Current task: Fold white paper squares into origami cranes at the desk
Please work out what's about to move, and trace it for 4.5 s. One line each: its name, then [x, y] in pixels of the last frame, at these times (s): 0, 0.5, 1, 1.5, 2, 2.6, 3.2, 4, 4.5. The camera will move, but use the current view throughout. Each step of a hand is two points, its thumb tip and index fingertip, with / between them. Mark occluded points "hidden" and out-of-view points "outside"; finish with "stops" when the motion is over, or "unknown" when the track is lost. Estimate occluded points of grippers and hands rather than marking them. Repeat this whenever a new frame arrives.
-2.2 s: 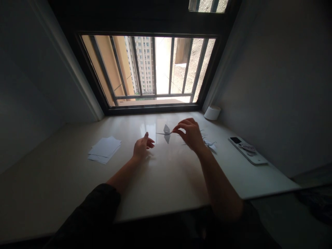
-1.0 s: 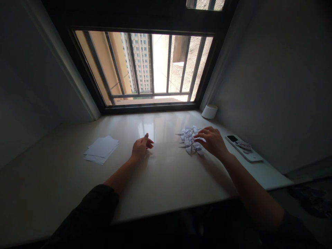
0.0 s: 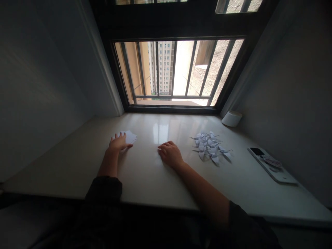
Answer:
white paper square: [126, 138] [126, 138] [130, 138] [145, 133] [162, 130] [162, 133] [165, 138] stops
left hand: [134, 143]/[128, 133] [133, 146]/[126, 140] [138, 145]/[132, 136] [147, 130]/[143, 125] [159, 129]/[160, 128] [167, 135]/[166, 134] [163, 133]/[162, 131] [164, 134]/[164, 131] [165, 135]/[165, 132]
right hand: [160, 150]/[158, 149] [161, 149]/[159, 148] [163, 148]/[161, 145] [162, 146]/[162, 141] [168, 138]/[168, 136] [170, 136]/[171, 135] [172, 136]/[169, 133] stops

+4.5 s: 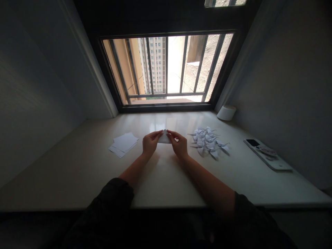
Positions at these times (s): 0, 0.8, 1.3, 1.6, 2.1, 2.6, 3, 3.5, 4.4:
white paper square: [164, 138] [163, 141] [162, 133] [168, 135] [167, 135] [164, 134] [163, 133] [163, 134] [168, 129]
left hand: [163, 134]/[163, 131] [164, 136]/[162, 132] [159, 130]/[158, 130] [164, 133]/[163, 133] [162, 133]/[161, 134] [160, 132]/[159, 134] [158, 131]/[157, 132] [158, 131]/[157, 133] [169, 138]/[168, 136]
right hand: [169, 135]/[168, 131] [168, 136]/[166, 133] [168, 134]/[175, 127] [165, 135]/[165, 135] [164, 136]/[165, 137] [164, 136]/[167, 141] [165, 136]/[165, 138] [164, 137]/[166, 141] [169, 134]/[170, 138]

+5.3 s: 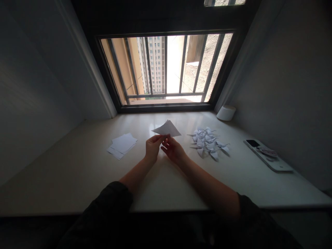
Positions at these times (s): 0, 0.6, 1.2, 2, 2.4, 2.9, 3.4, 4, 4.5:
white paper square: [168, 129] [168, 129] [171, 128] [174, 128] [166, 130] [166, 131] [165, 130] stops
left hand: [166, 137]/[165, 138] [166, 136]/[165, 137] [159, 132]/[158, 134] [148, 130]/[151, 134] [167, 137]/[166, 138] [168, 139]/[167, 141] [164, 135]/[164, 139] [163, 135]/[162, 138] [157, 129]/[155, 130]
right hand: [169, 135]/[167, 140] [169, 136]/[169, 139] [172, 134]/[173, 138] [174, 133]/[175, 138] [169, 135]/[169, 138] [174, 132]/[174, 134] [179, 128]/[179, 132] [177, 130]/[175, 128] [171, 134]/[171, 134]

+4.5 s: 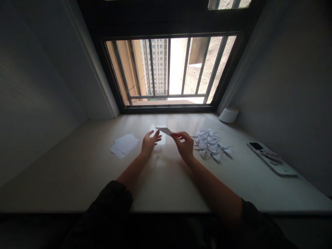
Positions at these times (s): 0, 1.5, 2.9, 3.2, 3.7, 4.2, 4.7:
left hand: [159, 130]/[156, 131] [166, 136]/[164, 136] [164, 136]/[162, 134] [164, 137]/[164, 136] [164, 137]/[164, 136] [166, 138]/[165, 136] [166, 140]/[163, 135]
right hand: [173, 135]/[172, 135] [168, 139]/[169, 140] [168, 139]/[169, 141] [168, 139]/[169, 141] [167, 139]/[168, 140] [168, 138]/[167, 138] [171, 136]/[172, 132]

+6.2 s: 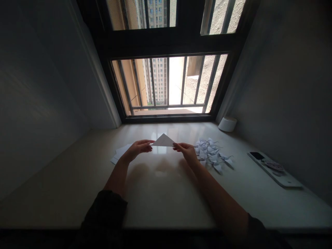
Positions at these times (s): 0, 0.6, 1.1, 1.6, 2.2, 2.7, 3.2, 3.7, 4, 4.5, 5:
white paper square: [163, 141] [167, 140] [167, 140] [166, 138] [162, 145] [165, 148] [164, 149] [165, 150] [165, 152] [168, 148] [164, 147]
left hand: [150, 143]/[154, 141] [158, 142]/[157, 142] [157, 142]/[155, 141] [157, 142]/[155, 140] [162, 144]/[159, 137] [166, 146]/[164, 140] [164, 145]/[163, 140] [164, 146]/[163, 142] [165, 147]/[164, 146] [165, 146]/[164, 145] [160, 143]/[159, 143]
right hand: [175, 144]/[174, 145] [177, 143]/[177, 143] [177, 143]/[177, 144] [177, 143]/[178, 142] [172, 147]/[173, 146] [169, 147]/[169, 143] [169, 147]/[169, 142] [170, 148]/[170, 143] [170, 148]/[173, 139] [168, 147]/[167, 149] [167, 148]/[167, 152]

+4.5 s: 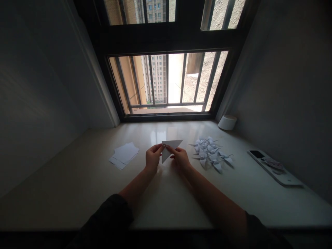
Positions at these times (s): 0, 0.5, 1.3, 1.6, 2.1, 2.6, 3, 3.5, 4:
left hand: [164, 145]/[163, 145] [160, 143]/[159, 143] [168, 150]/[168, 152] [169, 150]/[168, 152] [168, 149]/[168, 152] [167, 149]/[167, 152] [166, 150]/[166, 153] [165, 152]/[163, 153] [164, 149]/[160, 146]
right hand: [168, 146]/[167, 149] [167, 148]/[167, 152] [170, 146]/[170, 150] [172, 144]/[171, 148] [178, 140]/[178, 143] [178, 141]/[178, 143] [179, 141]/[178, 145] [183, 139]/[178, 139] [170, 150]/[172, 153]

